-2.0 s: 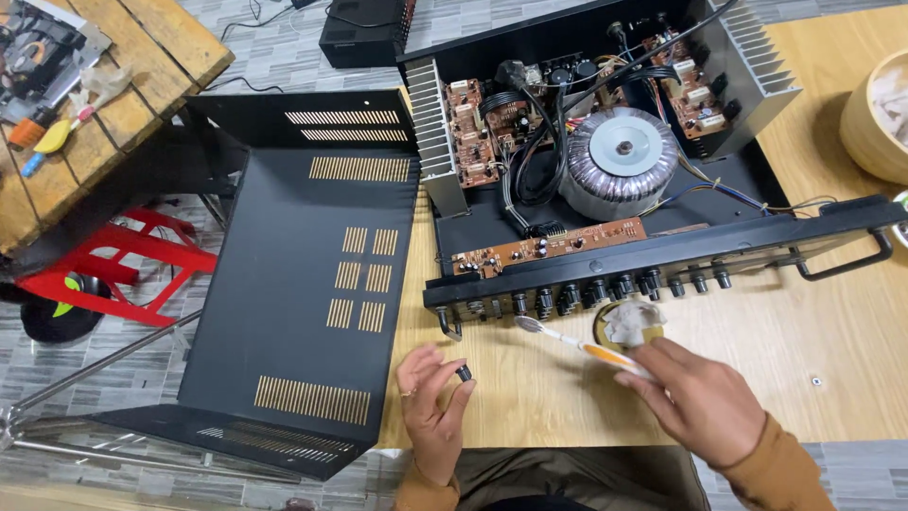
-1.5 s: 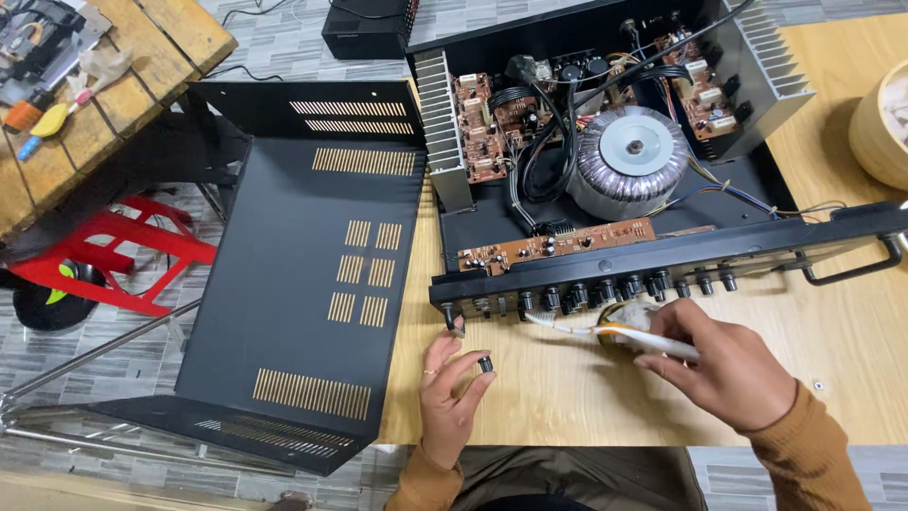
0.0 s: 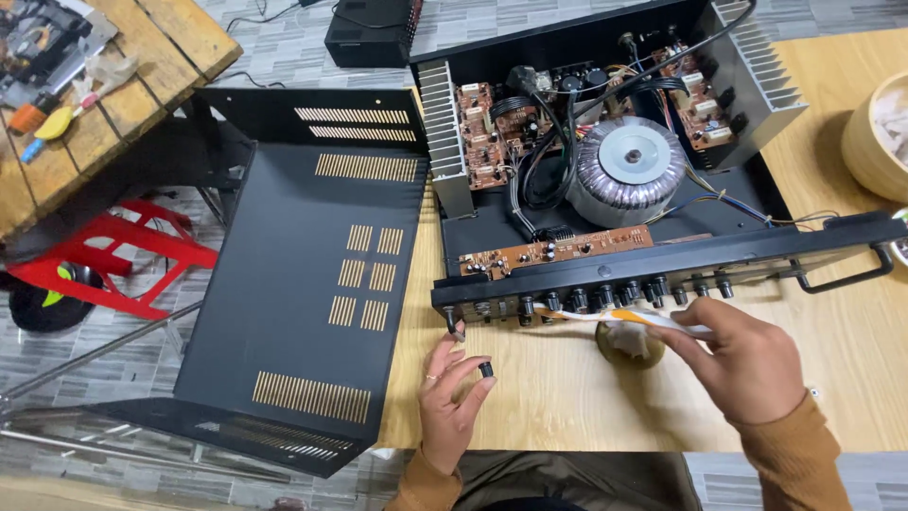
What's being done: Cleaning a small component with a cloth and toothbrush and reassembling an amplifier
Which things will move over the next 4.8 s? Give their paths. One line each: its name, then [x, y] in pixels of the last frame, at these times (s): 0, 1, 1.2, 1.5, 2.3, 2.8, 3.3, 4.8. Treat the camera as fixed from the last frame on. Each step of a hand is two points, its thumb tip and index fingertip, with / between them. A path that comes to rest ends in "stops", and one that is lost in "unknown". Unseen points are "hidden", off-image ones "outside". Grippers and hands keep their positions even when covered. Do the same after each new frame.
white and orange toothbrush: [624, 318] [613, 333] [598, 322] [588, 322] [641, 341] hidden hidden hidden
right hand: [662, 333]/[682, 329] [644, 352]/[657, 341] [622, 339]/[641, 331] [617, 336]/[630, 329] [683, 372]/[699, 355] [613, 308]/[606, 340] [605, 302]/[604, 324] [476, 319]/[501, 353]

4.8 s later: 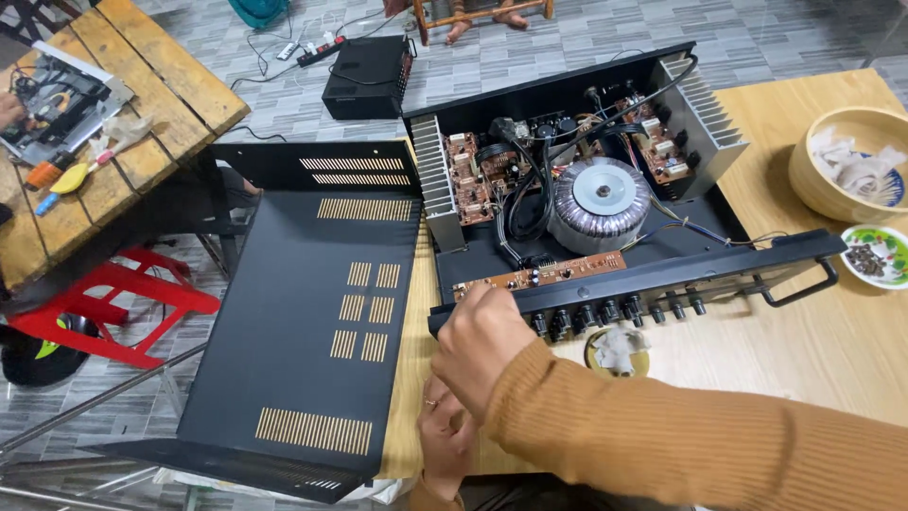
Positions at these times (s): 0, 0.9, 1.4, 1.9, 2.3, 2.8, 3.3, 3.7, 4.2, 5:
white and orange toothbrush: hidden hidden hidden hidden [599, 377] [580, 358] [581, 347] [595, 340] [579, 345] [598, 348]
right hand: [466, 342]/[490, 373] [449, 334]/[488, 357] [460, 325]/[499, 349] [495, 333]/[526, 339] [635, 393]/[640, 372] [604, 374]/[610, 364] [605, 363]/[614, 356] [625, 353]/[633, 342] [614, 359]/[624, 347] [634, 363]/[641, 349]

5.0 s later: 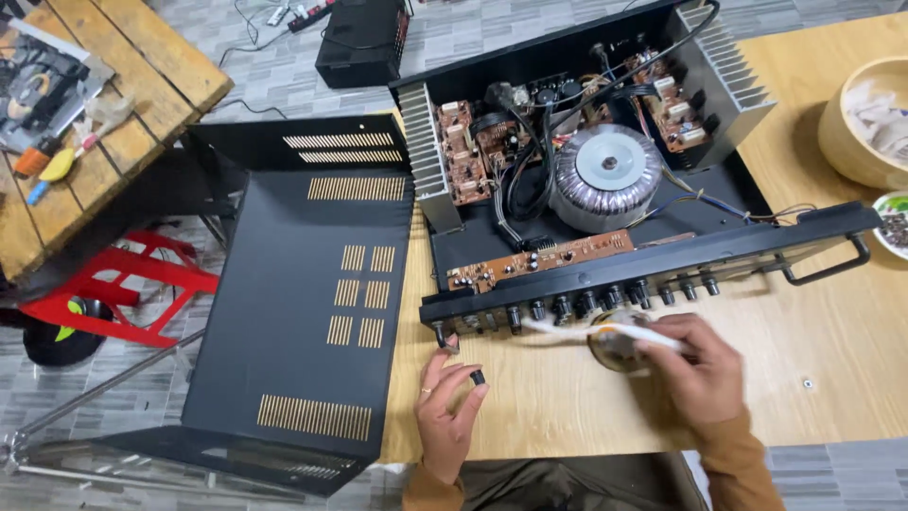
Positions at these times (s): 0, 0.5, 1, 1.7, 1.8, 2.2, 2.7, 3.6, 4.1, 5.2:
white and orange toothbrush: [604, 331] [624, 369] [607, 361] hidden hidden hidden [593, 323] [590, 368] hidden [754, 338]
left hand: [483, 384]/[480, 370] [486, 385]/[482, 369] [485, 386]/[480, 370] [487, 385]/[482, 370] [487, 383]/[480, 371] [486, 385]/[482, 370] [484, 384]/[481, 368] [487, 382]/[481, 367] [481, 388]/[475, 373] [472, 394]/[463, 377]
right hand: [642, 346]/[650, 331] [660, 388]/[662, 373] [643, 385]/[655, 366] [572, 273]/[569, 316] [550, 293]/[549, 325] [591, 300]/[586, 326] [627, 336]/[639, 320] [633, 378]/[656, 364] [466, 300]/[483, 317] [777, 339]/[789, 323]

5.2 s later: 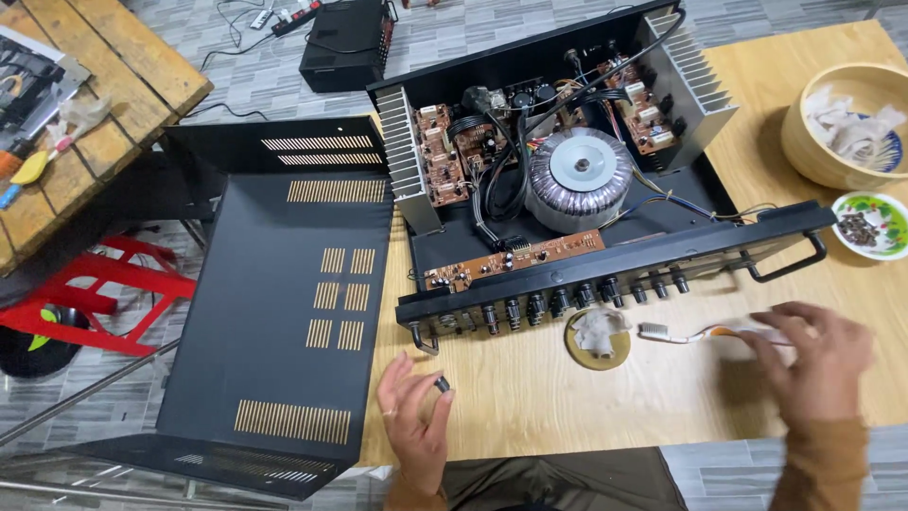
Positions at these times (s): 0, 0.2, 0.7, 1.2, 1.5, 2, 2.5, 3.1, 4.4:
small black knob: [441, 385] [471, 407] [505, 413] [526, 427] [528, 425] hidden hidden hidden [451, 402]
small white cloth: [599, 331] [594, 328] [580, 393] [539, 430] [546, 418] [538, 408] [538, 408] [544, 414] [448, 320]
left hand: [451, 393]/[441, 376] [483, 416]/[472, 399] [517, 421]/[509, 399] [534, 437]/[525, 411] [533, 433]/[525, 409] [533, 410]/[531, 393] [529, 407]/[537, 397] [547, 420]/[539, 407] [461, 406]/[445, 396]
right hand: [744, 334]/[755, 319] [613, 353]/[606, 331] [580, 401]/[573, 391] [533, 426]/[539, 436] [535, 422]/[541, 431] [556, 421]/[542, 401] [544, 418]/[552, 419] [544, 419]/[558, 419] [490, 337]/[504, 327]

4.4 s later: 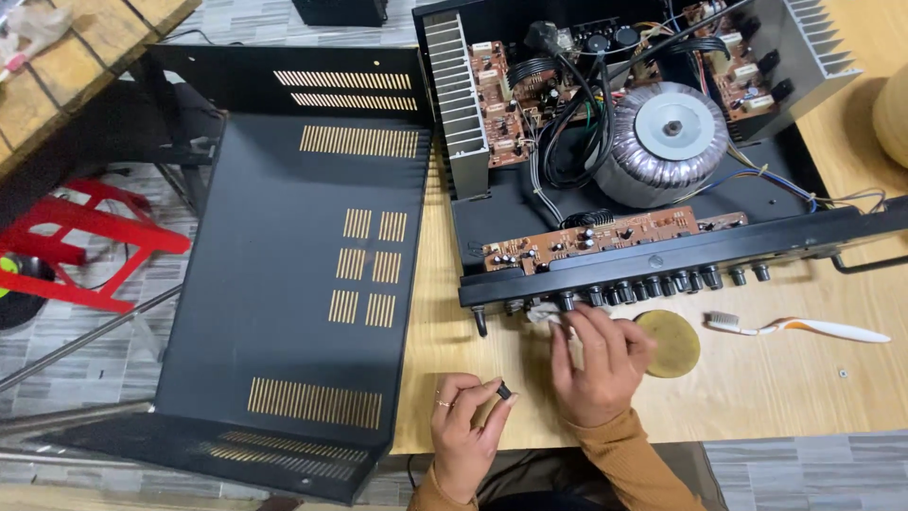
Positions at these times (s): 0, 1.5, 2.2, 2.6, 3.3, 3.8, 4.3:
small black knob: [502, 392] [508, 398] [510, 400] [509, 398] [513, 382] [518, 392] [524, 391]
small white cloth: [546, 315] hidden [545, 301] [555, 334] [533, 323] [519, 308] [523, 307]
left hand: [513, 396]/[497, 385] [519, 404]/[504, 391] [521, 404]/[504, 393] [520, 404]/[505, 390] [522, 391]/[512, 373] [527, 399]/[517, 381] [533, 397]/[521, 382]
right hand: [552, 323]/[572, 314] [556, 312]/[551, 324] [560, 307]/[568, 303] [559, 333]/[556, 375] [563, 331]/[538, 321] [539, 316]/[542, 315] [544, 306]/[546, 309]

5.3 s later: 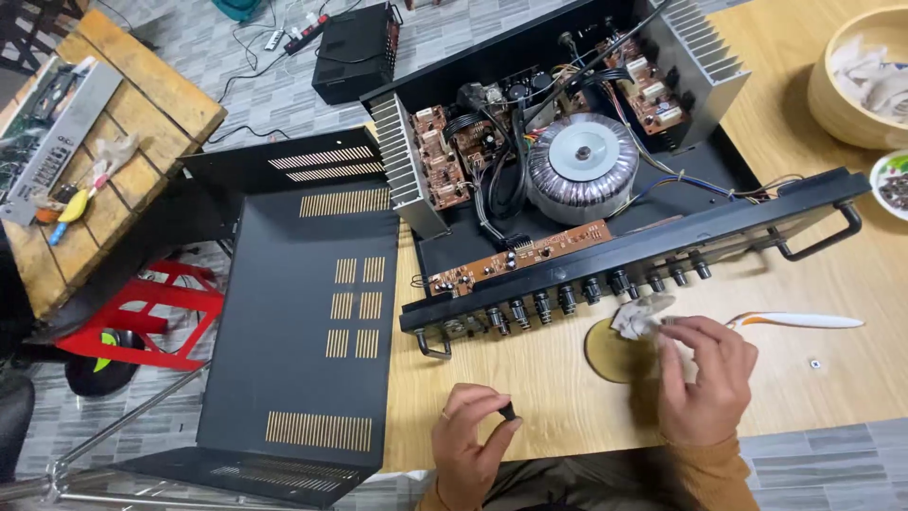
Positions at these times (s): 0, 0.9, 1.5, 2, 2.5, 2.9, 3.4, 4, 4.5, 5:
small black knob: [506, 410] [555, 412] [540, 435] [522, 436] [511, 420] [533, 379] [526, 350] [539, 350] [522, 336] [505, 314]
left hand: [518, 417]/[506, 400] [483, 426]/[464, 452] [535, 451]/[537, 416] [525, 444]/[516, 419] [508, 425]/[506, 400] [492, 403]/[484, 390] [439, 334]/[421, 307] [432, 316]/[440, 295] [431, 321]/[440, 294] [440, 291]/[447, 273]
right hand: [668, 334]/[669, 328] [550, 424]/[549, 399] [557, 438]/[564, 394] [534, 437]/[522, 418] [526, 432]/[511, 425] [539, 391]/[536, 383] [530, 359]/[528, 360] [541, 356]/[540, 362] [533, 351]/[523, 355] [510, 318]/[485, 331]

